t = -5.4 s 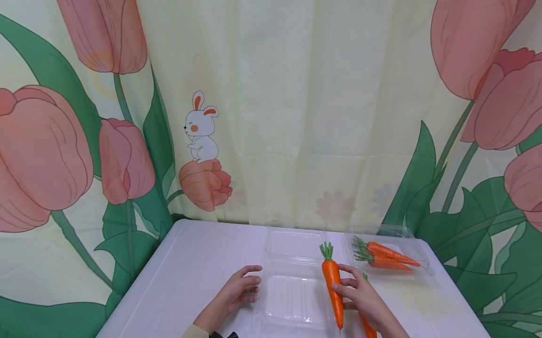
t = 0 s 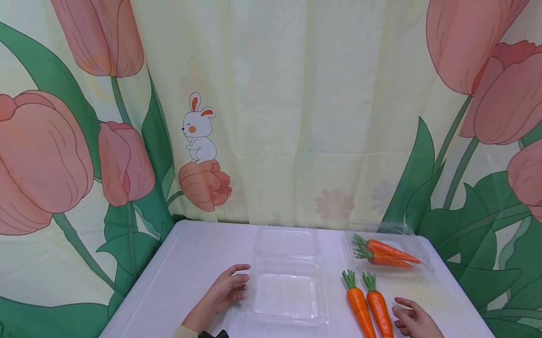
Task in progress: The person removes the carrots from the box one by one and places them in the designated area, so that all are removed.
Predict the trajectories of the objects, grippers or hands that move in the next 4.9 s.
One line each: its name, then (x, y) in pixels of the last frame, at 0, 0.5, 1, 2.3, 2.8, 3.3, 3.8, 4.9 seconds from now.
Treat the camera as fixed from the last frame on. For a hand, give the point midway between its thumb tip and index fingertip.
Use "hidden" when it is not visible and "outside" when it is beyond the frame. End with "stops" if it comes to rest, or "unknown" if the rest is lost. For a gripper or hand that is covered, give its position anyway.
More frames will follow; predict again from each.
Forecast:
clear plastic clamshell box: (286, 274) (281, 273) (281, 273) (281, 272) (279, 272) (271, 272) (261, 272) (240, 271)
clear plastic clamshell box: (388, 250) (388, 250) (388, 250) (388, 250) (388, 250) (384, 250) (373, 247) (347, 243)
orange toy carrot: (386, 249) (386, 249) (386, 249) (386, 249) (385, 249) (381, 249) (371, 246) (345, 243)
orange toy carrot: (384, 260) (384, 260) (384, 260) (384, 260) (384, 260) (380, 259) (370, 257) (343, 253)
left hand: (252, 273) (244, 271) (266, 263) (320, 274) (319, 275) (310, 276) (299, 275) (277, 271)

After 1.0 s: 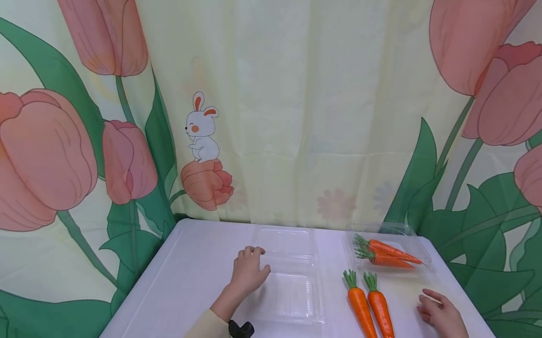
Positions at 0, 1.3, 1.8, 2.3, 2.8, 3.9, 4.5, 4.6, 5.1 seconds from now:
clear plastic clamshell box: (282, 272) (282, 271) (280, 271) (272, 271) (262, 271) (241, 270) (231, 270) (229, 270) (221, 267)
clear plastic clamshell box: (389, 251) (389, 250) (389, 251) (385, 250) (374, 247) (348, 243) (336, 243) (332, 244) (313, 243)
orange toy carrot: (387, 250) (387, 250) (387, 250) (383, 249) (373, 246) (347, 243) (335, 242) (331, 243) (314, 241)
orange toy carrot: (384, 261) (384, 261) (385, 260) (381, 259) (371, 257) (345, 253) (333, 253) (329, 253) (309, 252)
left hand: (268, 262) (322, 274) (320, 275) (311, 276) (300, 275) (278, 271) (267, 268) (265, 268) (256, 266)
right hand: (430, 298) (435, 267) (436, 270) (431, 268) (416, 260) (385, 256) (371, 256) (368, 257) (350, 260)

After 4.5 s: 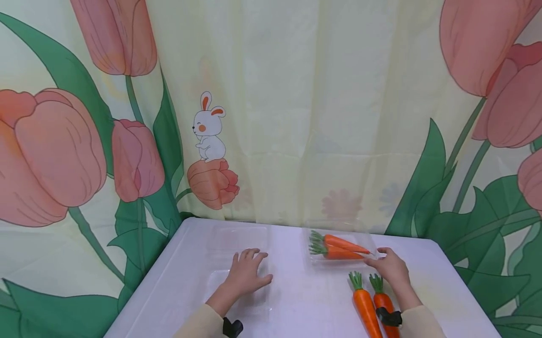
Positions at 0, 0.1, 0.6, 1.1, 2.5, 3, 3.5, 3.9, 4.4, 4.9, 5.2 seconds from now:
orange toy carrot: (384, 306) (384, 306) (384, 306) (384, 306) (384, 306) (384, 306) (384, 306) (401, 312) (430, 317) (424, 315) (424, 315)
orange toy carrot: (365, 307) (365, 307) (365, 307) (365, 307) (365, 307) (365, 307) (374, 305) (385, 309) (390, 308) (386, 308) (386, 308)
clear plastic clamshell box: (236, 269) (234, 269) (227, 266) (224, 261) stops
clear plastic clamshell box: (341, 244) (338, 244) (318, 244) (316, 243) (312, 244) (309, 250) (308, 254) (308, 258) (308, 260) (307, 263) (307, 266)
orange toy carrot: (340, 243) (337, 243) (319, 242) (317, 242) (314, 244) (313, 250) (311, 255) (311, 258) (310, 260) (310, 264) (309, 266)
orange toy carrot: (338, 253) (334, 254) (314, 252) (312, 251) (308, 254) (306, 260) (305, 266) (305, 270) (304, 271) (304, 275) (303, 277)
left hand: (272, 268) (270, 267) (261, 266) (273, 260) (282, 255) (279, 262) (276, 269) (276, 275) (275, 276) (275, 282) (276, 283)
right hand: (377, 258) (374, 258) (356, 261) (353, 258) (350, 261) (348, 271) (350, 279) (353, 280) (353, 281) (353, 285) (352, 288)

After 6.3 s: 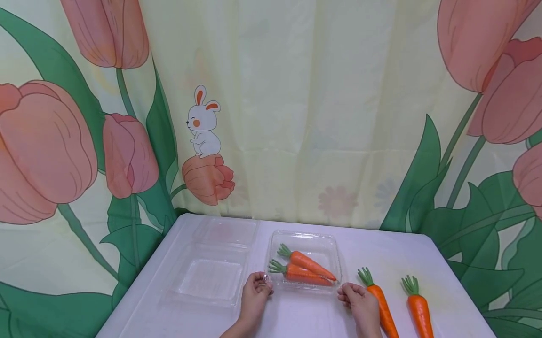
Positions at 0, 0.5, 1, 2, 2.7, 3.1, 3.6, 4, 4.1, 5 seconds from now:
orange toy carrot: (306, 262) (306, 261) (305, 262) (304, 262) (305, 263) (305, 266) (305, 268) (305, 274) stops
orange toy carrot: (300, 273) (299, 272) (298, 273) (298, 273) (298, 275) (298, 277) (298, 279) (298, 286) stops
left hand: (272, 282) (272, 283) (272, 282) (273, 282) (266, 259) (268, 254) (270, 262) stops
right hand: (349, 286) (349, 286) (347, 287) (345, 285) (344, 287) (346, 291) (349, 285) (349, 274) (349, 272) (357, 239)

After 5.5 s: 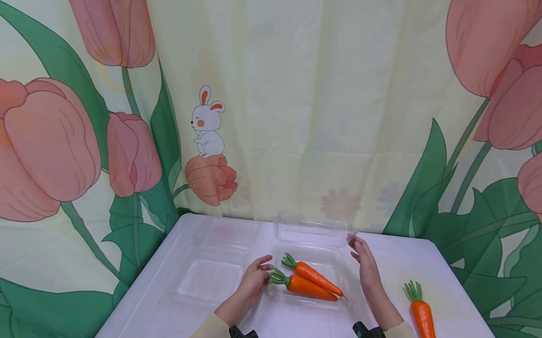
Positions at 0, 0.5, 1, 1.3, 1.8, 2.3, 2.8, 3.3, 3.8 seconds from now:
right hand: (357, 239) (355, 236) (347, 242) (346, 247) (343, 254) (342, 257) (343, 256) (342, 250) (324, 258)

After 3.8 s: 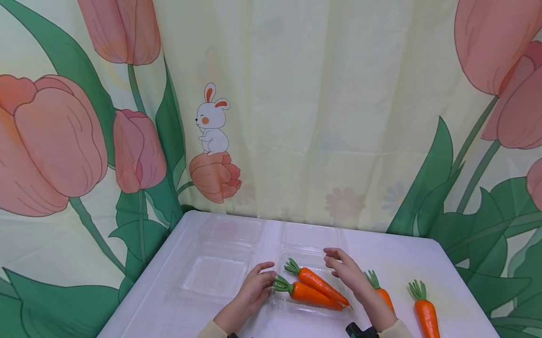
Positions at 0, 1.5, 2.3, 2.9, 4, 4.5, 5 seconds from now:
orange toy carrot: (315, 281) (312, 279) (310, 276) (316, 271) (340, 272) (356, 280) (376, 292)
right hand: (328, 256) (310, 279) (309, 272) (315, 262) (343, 262) (360, 269) (380, 281)

